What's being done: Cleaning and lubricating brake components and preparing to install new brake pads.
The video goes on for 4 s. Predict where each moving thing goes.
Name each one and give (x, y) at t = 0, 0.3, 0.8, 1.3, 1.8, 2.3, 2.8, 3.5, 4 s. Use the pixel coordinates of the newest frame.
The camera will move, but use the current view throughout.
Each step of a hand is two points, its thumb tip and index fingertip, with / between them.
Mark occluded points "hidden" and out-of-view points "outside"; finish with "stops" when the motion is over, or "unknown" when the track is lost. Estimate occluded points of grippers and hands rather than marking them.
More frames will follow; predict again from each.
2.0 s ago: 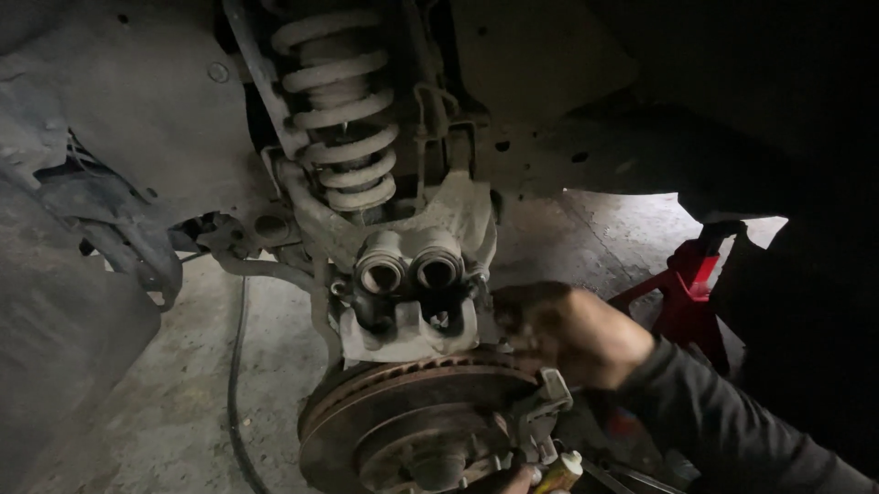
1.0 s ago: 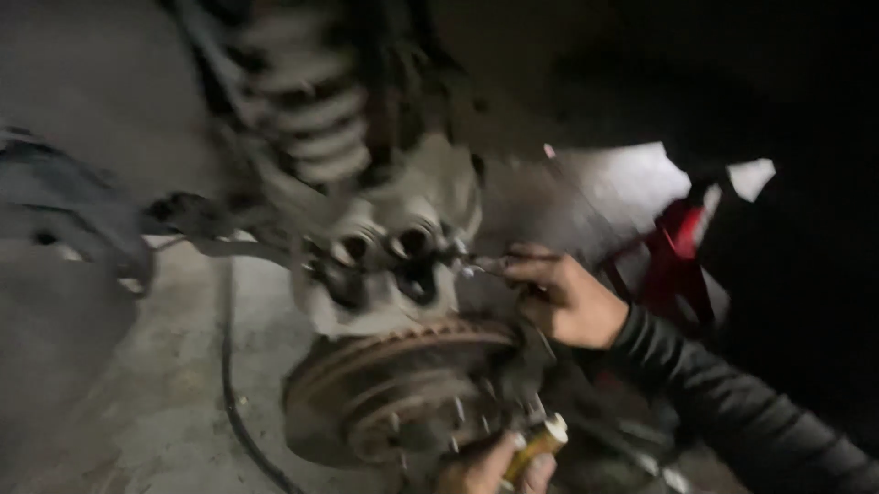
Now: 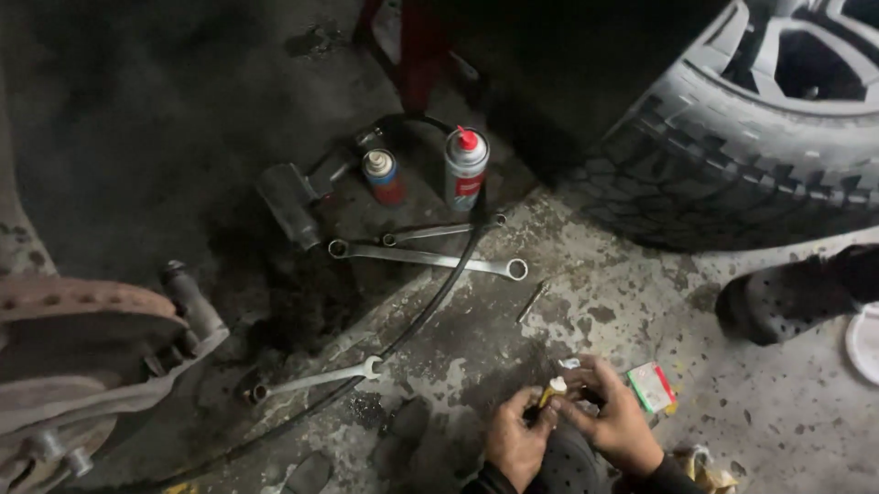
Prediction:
yellow grease tube: (548, 395) (558, 387) (570, 377) (580, 378) (585, 375) (625, 360) hidden hidden hidden
metal caliper slide pin: (533, 302) (533, 302) (533, 302) (533, 302) (533, 302) (541, 288) (551, 269) (560, 293) (555, 292)
left hand: (556, 400)/(547, 397) (571, 393)/(553, 384) (577, 385)/(564, 377) (589, 373)/(578, 381) (584, 367)/(577, 374) (580, 292)/(563, 272) (539, 262)/(545, 265) (552, 296)/(556, 300) (539, 303)/(544, 307)
right hand: (558, 404)/(571, 359) (571, 398)/(575, 362) (577, 387)/(587, 362) (584, 378)/(592, 358) (587, 370)/(595, 355) (620, 361)/(628, 325) (642, 346)/(640, 289) (610, 317)/(607, 258) (580, 340)/(573, 274)

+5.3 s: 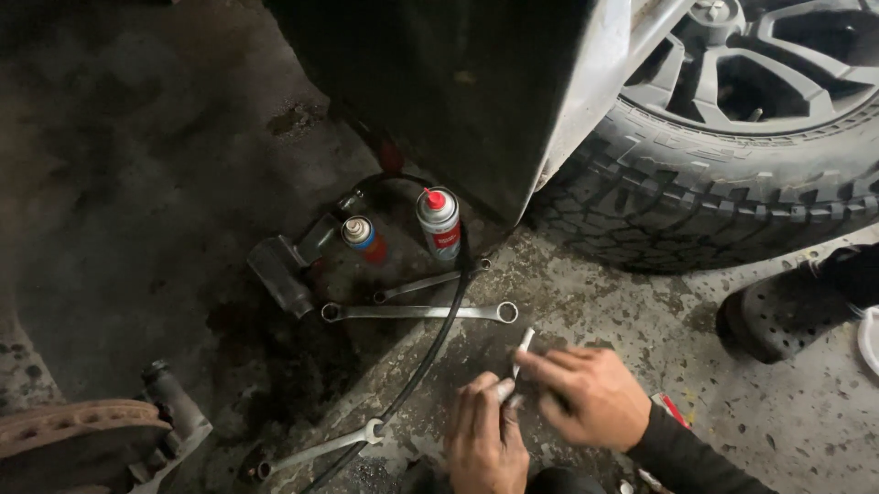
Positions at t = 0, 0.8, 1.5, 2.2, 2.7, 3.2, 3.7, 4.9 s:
metal caliper slide pin: (521, 355) (524, 374) (531, 375) (526, 365) (534, 367) (537, 358) (549, 362) (635, 284)
left hand: (516, 395)/(507, 388) (495, 400)/(519, 397) (501, 394)/(504, 386) (493, 394)/(500, 393) (515, 401)/(503, 391) (511, 381)/(533, 386) (533, 381)/(542, 370) (585, 296)/(579, 278)
right hand: (550, 395)/(519, 343) (553, 395)/(536, 367) (605, 396)/(556, 350) (555, 373)/(554, 331) (573, 375)/(566, 348) (574, 391)/(577, 358) (562, 390)/(585, 343) (648, 284)/(678, 270)

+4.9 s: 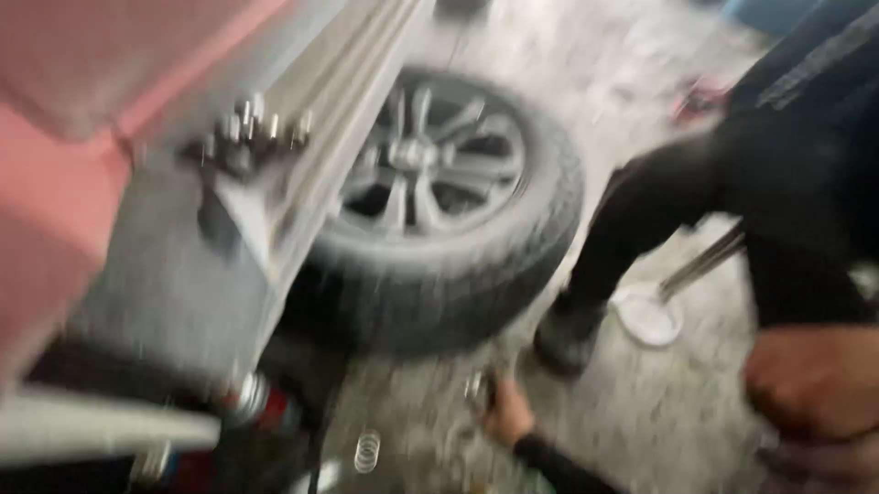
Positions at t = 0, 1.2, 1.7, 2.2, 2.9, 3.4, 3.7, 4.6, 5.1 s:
metal caliper slide pin: (477, 387) hidden outside stops
left hand: (417, 463)/(408, 440) outside outside outside outside outside outside outside unknown
right hand: (476, 394)/(492, 364) outside unknown

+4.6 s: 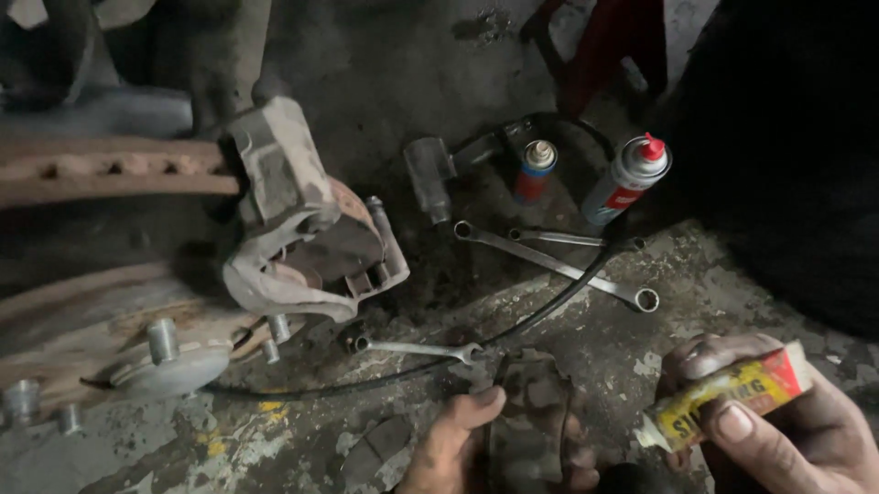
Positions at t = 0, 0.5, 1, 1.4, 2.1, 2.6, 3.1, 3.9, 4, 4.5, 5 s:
yellow grease tube: (725, 397) (734, 380) (698, 393) (667, 418) (671, 437) (661, 421) (662, 418) (680, 401) (670, 400) (651, 394) (646, 396)
dark brake pad: (529, 419) (542, 434) (555, 450) (552, 439) (553, 439) (548, 433) (548, 432) (544, 430) (544, 432) (543, 431) (533, 429)
right hand: (720, 408)/(703, 368) (731, 393)/(716, 355) (692, 408)/(684, 370) (648, 418)/(666, 375) (632, 424)/(655, 385) (613, 435)/(618, 408) (617, 423)/(630, 403) (704, 397)/(652, 394) (692, 393)/(647, 397) (642, 387)/(620, 374) (609, 409)/(609, 377)

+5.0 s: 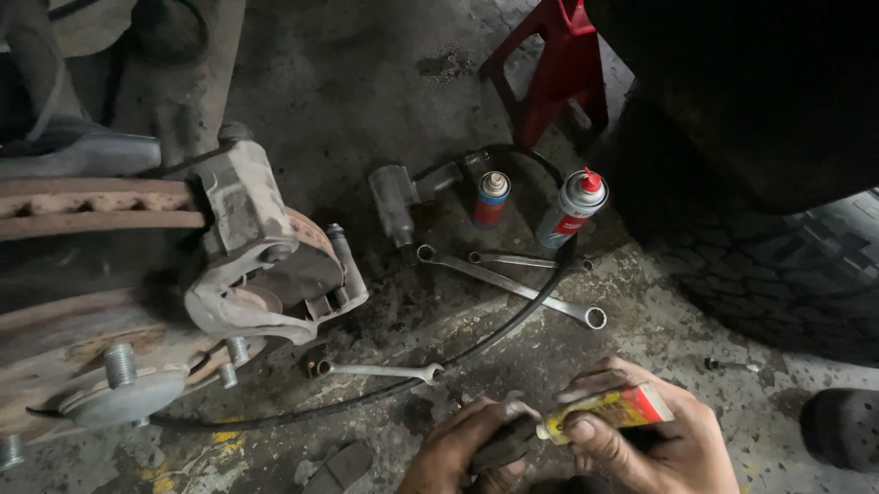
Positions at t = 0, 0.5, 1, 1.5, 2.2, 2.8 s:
yellow grease tube: (604, 413) (610, 419) (616, 403) (610, 452) (633, 450) (632, 448)
right hand: (572, 426)/(572, 397) (575, 423)/(576, 401) (583, 418)/(584, 398) (570, 453)/(575, 423) (586, 434)/(589, 418) (583, 442)/(593, 415)

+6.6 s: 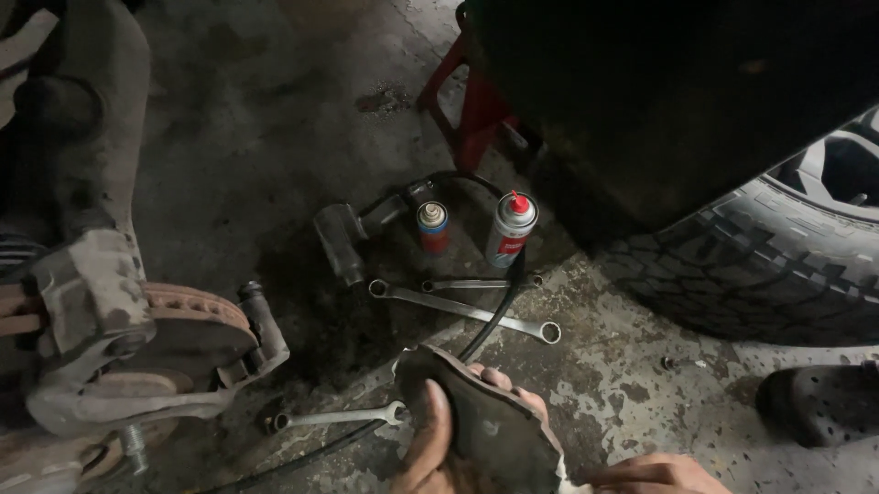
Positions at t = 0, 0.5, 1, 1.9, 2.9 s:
yellow grease tube: hidden (590, 486) (599, 483) (623, 388) hidden
dark brake pad: (483, 425) (491, 423) (499, 430) (502, 416) (438, 392)
left hand: (426, 381)/(475, 365) (434, 385)/(476, 368) (454, 421)/(519, 407) (471, 392)/(471, 359) (442, 411)/(431, 389)

